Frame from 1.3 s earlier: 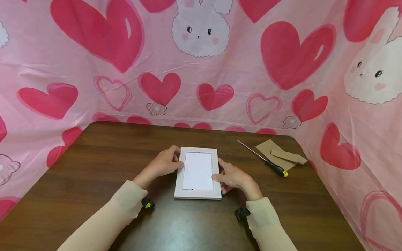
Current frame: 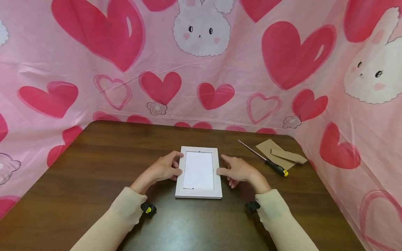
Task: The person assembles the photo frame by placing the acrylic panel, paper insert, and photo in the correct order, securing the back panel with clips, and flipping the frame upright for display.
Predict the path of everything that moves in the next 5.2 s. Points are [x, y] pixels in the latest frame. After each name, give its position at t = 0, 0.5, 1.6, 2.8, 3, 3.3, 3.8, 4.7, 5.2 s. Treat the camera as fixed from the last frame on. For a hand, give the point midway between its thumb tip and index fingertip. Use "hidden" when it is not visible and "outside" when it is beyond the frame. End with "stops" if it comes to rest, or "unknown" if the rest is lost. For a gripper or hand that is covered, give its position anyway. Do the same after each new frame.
brown back panel with stand: [277, 155] [277, 155] [274, 154] [280, 151] [280, 147] [269, 137] [236, 147] [209, 159] [200, 164]
right hand: [220, 163] [269, 144] [283, 153] [290, 146] [289, 141] [280, 131] [250, 140] [221, 155] [212, 161]

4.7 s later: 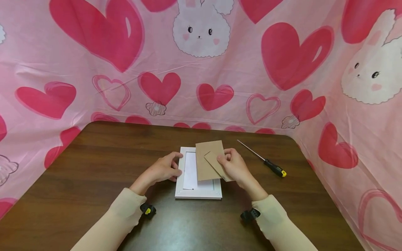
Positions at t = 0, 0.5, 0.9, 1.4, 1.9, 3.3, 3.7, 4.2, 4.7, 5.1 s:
brown back panel with stand: [210, 160] [203, 165] [200, 167] [198, 168] stops
right hand: [221, 156] [212, 161] [209, 162] [208, 163] [208, 164] [208, 164] [208, 163] [206, 167] stops

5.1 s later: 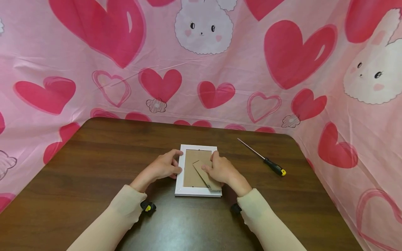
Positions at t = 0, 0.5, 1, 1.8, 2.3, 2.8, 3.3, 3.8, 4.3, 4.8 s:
black and yellow screwdriver: [264, 158] [264, 158] [264, 158] [264, 158] [264, 158] [264, 158] [264, 158] [264, 158] [264, 156] [256, 152]
right hand: [206, 165] [206, 165] [206, 165] [206, 166] [206, 165] [244, 153] [268, 159] [267, 162] [267, 159] [257, 154]

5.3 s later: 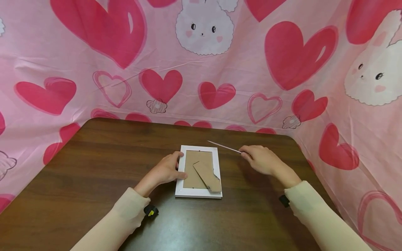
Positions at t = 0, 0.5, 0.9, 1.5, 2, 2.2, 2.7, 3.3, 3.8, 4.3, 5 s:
black and yellow screwdriver: [241, 153] [234, 157] [234, 157] [233, 156] [231, 152] [230, 152] [229, 156] [226, 160] [224, 163] [223, 164] [221, 168]
right hand: [241, 154] [235, 159] [234, 159] [233, 157] [231, 154] [230, 154] [226, 158] [225, 163] [224, 168] [226, 172] [223, 172]

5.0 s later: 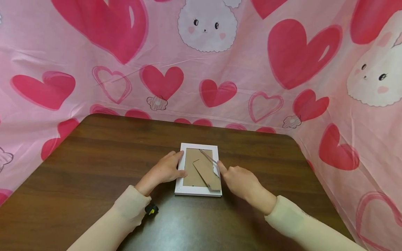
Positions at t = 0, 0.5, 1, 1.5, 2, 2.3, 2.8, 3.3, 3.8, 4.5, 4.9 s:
right hand: [223, 171] [224, 170] [223, 171] [223, 171] [223, 171] [223, 171] [224, 165] [222, 171] [219, 174] [219, 178] [219, 179]

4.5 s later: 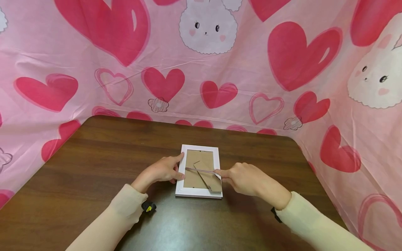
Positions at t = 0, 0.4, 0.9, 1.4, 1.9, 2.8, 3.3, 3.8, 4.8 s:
black and yellow screwdriver: [219, 174] [220, 175] [219, 176] [219, 178] [219, 179] [220, 180] [225, 177] [235, 176] [235, 182]
right hand: [220, 179] [220, 180] [219, 182] [219, 184] [218, 185] [218, 184] [224, 183] [236, 182] [240, 188]

